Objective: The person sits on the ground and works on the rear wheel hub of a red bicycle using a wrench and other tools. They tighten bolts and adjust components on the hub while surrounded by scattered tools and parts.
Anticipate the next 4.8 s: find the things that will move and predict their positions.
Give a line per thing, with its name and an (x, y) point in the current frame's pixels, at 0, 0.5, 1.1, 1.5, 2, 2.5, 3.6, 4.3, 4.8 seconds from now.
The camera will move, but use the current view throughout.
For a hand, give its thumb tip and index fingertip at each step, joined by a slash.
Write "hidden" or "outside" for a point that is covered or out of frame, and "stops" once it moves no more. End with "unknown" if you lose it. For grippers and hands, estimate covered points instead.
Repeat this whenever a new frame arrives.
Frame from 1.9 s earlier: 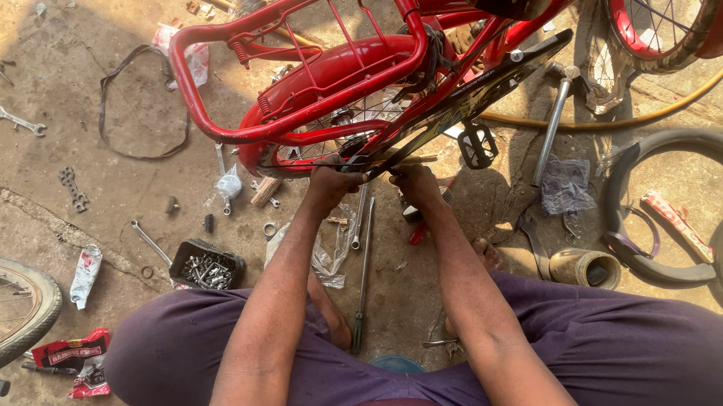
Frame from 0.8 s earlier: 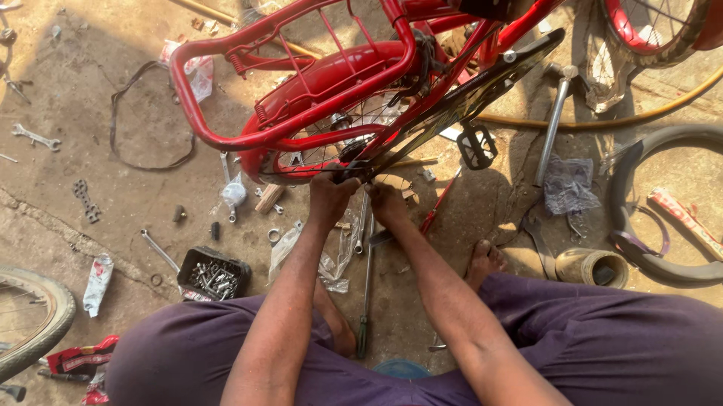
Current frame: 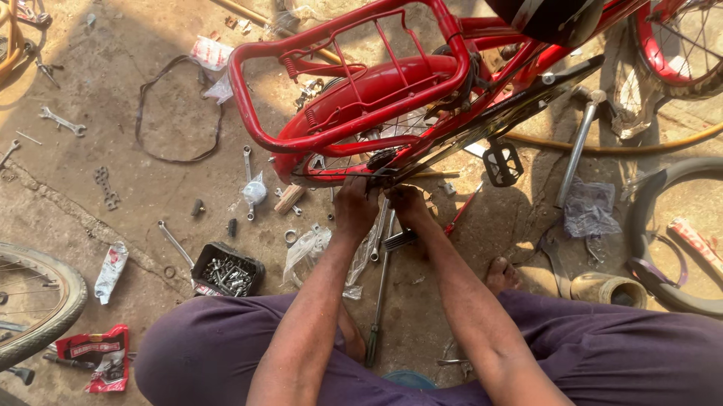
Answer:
training wheel with black bracket: (400, 238) (406, 240) (399, 233) (399, 232) (400, 231) (396, 232) (391, 233) (456, 204) (454, 205)
left hand: (377, 184)/(372, 182) (378, 185)/(372, 179) (373, 180)/(364, 156) (368, 173)/(364, 170) (379, 174)/(373, 170) (372, 177)/(375, 171) (375, 174)/(366, 152) (385, 181)/(385, 169) (394, 163)/(373, 174)
right hand: (387, 191)/(388, 196) (386, 191)/(387, 198) (384, 182)/(393, 186) (395, 181)/(394, 172) (397, 174)/(392, 164) (401, 170)/(396, 170) (381, 185)/(382, 181) (411, 175)/(407, 168) (407, 176)/(407, 171)

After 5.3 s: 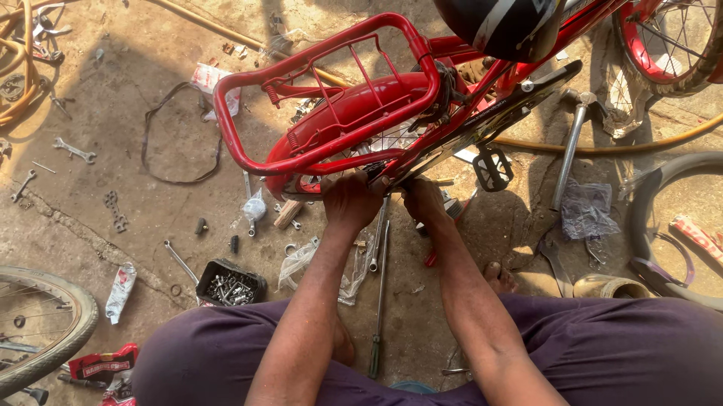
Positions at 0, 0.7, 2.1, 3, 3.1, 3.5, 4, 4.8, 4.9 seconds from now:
training wheel with black bracket: (447, 211) (450, 207) (443, 217) (414, 267) (408, 270) (397, 263) (395, 255) (392, 247) (393, 246)
left hand: (386, 181)/(367, 187) (364, 182)/(364, 181) (359, 194)/(359, 195) (358, 179)/(353, 177) (359, 178)/(353, 178) (366, 179)/(355, 182) (354, 195)/(352, 192) (362, 187)/(349, 169) (361, 188)/(347, 167)
right hand: (405, 193)/(395, 182) (410, 196)/(410, 194) (405, 203)/(397, 197) (401, 223)/(403, 236) (393, 222)/(393, 238) (380, 212)/(378, 233) (376, 205)/(375, 223) (376, 199)/(378, 213) (378, 198)/(381, 209)

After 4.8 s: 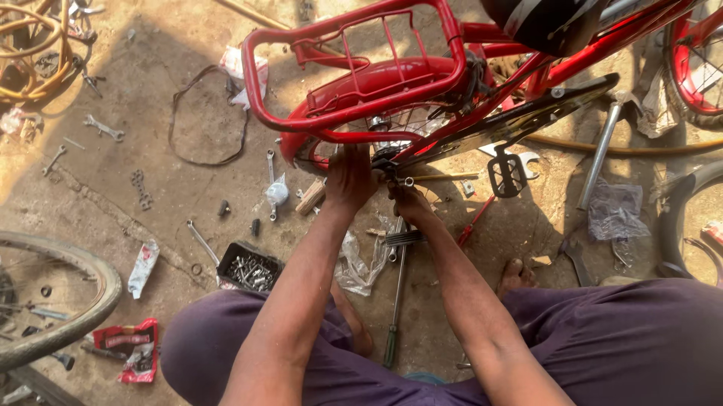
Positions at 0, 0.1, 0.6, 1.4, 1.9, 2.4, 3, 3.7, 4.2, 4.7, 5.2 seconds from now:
training wheel with black bracket: (403, 235) (405, 233) (403, 230) (412, 223) (400, 233) (387, 234) (387, 237) (386, 238) (390, 234) (401, 234) (394, 236)
square metal washer: (468, 188) (468, 188) (468, 188) (468, 188) (421, 178) (396, 181) (394, 176) (389, 171) (390, 168) hidden hidden
left hand: (378, 171)/(366, 151) (378, 171)/(365, 149) (373, 166)/(362, 164) (383, 163)/(369, 164) (387, 158)/(370, 168) (376, 165)/(369, 168) (377, 168)/(369, 171) (373, 168)/(367, 174) (371, 164)/(370, 161) (376, 164)/(367, 161) (380, 167)/(368, 160)
right hand: (391, 185)/(392, 200) (393, 185)/(395, 197) (390, 188)/(392, 193) (465, 191)/(482, 184) (418, 181)/(424, 174) (393, 187)/(402, 180) (386, 178)/(397, 171) (385, 179)/(398, 170) (386, 179)/(396, 171) (431, 183)/(428, 176) (403, 181)/(403, 172)

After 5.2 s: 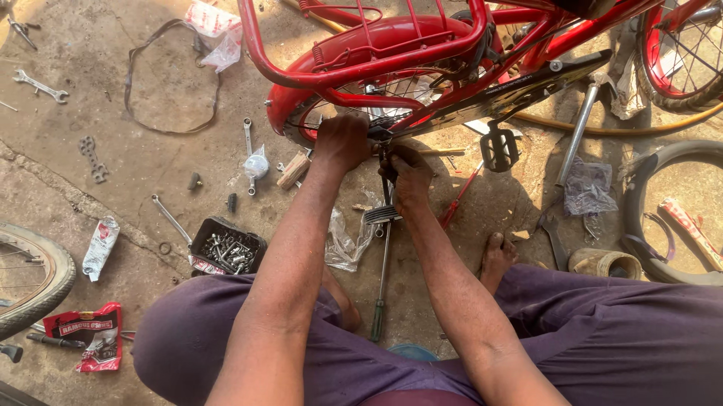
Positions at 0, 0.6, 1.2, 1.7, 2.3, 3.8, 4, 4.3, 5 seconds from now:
training wheel with black bracket: (382, 212) (381, 217) (388, 210) (386, 192) (394, 218) stops
small axle nut: hidden hidden hidden (365, 191) (392, 154) hidden hidden hidden hidden
left hand: (372, 141)/(359, 133) (368, 140)/(359, 135) (364, 139)/(360, 140) (366, 134)/(360, 131) (372, 151)/(370, 150) (359, 142)/(352, 147) stops
right hand: (393, 156)/(393, 147) (383, 149)/(387, 143) (321, 210)/(326, 201) (357, 193)/(364, 191) (397, 161)/(401, 150) (382, 161)/(391, 158) (383, 161)/(390, 158) (389, 155)/(387, 155) (393, 155)/(378, 163)

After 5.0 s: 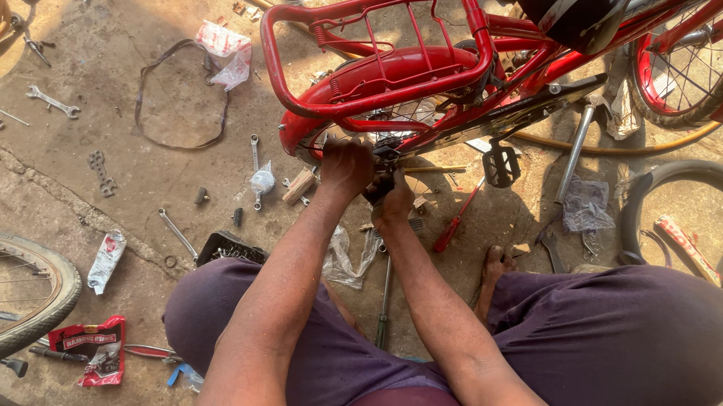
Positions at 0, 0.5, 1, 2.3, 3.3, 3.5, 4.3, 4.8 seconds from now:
right hand: (400, 169)/(385, 176) (391, 170)/(395, 170) stops

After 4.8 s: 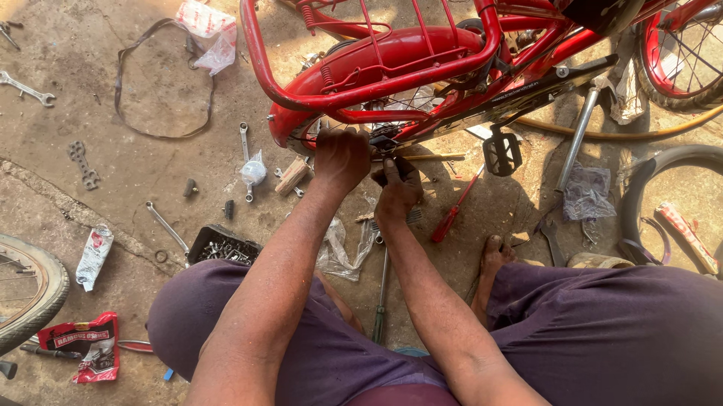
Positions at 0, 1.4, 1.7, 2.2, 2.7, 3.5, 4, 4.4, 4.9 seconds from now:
right hand: (394, 160)/(392, 158) (401, 159)/(383, 167) (385, 163)/(391, 162) (399, 160)/(395, 158) (405, 162)/(410, 161) (391, 163)/(395, 158) (393, 161)/(396, 158) (403, 160)/(386, 166) (420, 151)/(401, 153)

